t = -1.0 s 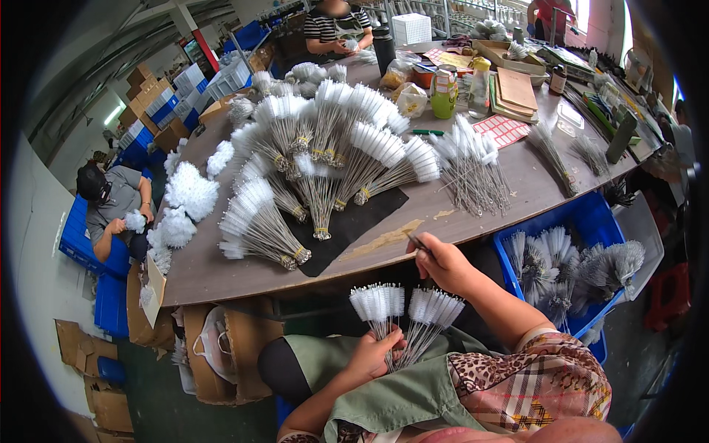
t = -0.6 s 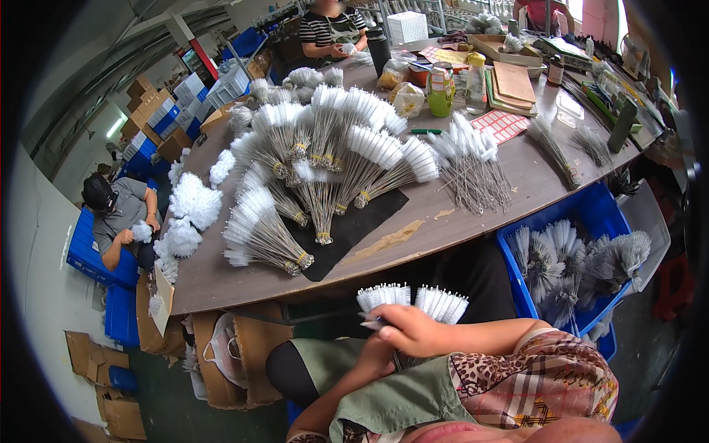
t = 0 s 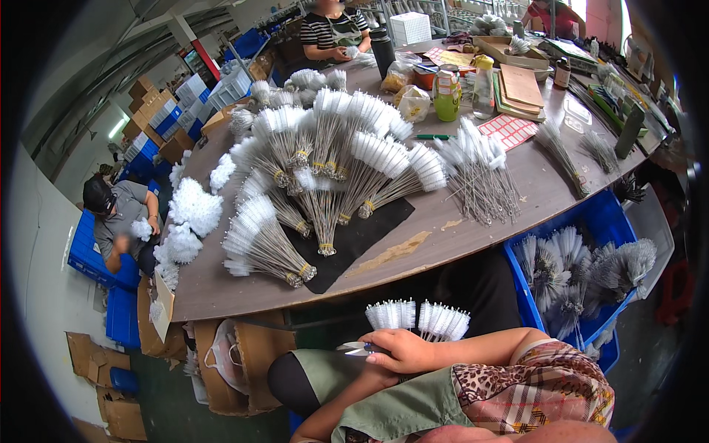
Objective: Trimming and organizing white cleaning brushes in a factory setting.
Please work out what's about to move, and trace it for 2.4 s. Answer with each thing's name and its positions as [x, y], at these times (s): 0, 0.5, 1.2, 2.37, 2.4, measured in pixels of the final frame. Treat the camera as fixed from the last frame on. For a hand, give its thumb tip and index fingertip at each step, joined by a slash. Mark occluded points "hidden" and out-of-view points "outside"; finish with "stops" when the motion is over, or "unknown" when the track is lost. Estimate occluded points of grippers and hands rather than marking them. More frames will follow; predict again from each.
bundle of white wire-handled brushes: [418, 326] [417, 325] [417, 324] [391, 336] [391, 336]
small thread snips: [361, 349] [366, 347] [372, 348] [415, 318] [416, 317]
left hand: [404, 358]/[402, 339] [405, 354]/[402, 337] [404, 350]/[402, 336] [396, 345]/[392, 343] [397, 344]/[393, 343]
right hand: [369, 361]/[362, 341] [372, 360]/[364, 340] [377, 360]/[368, 342] [426, 325]/[426, 306] [429, 324]/[427, 304]

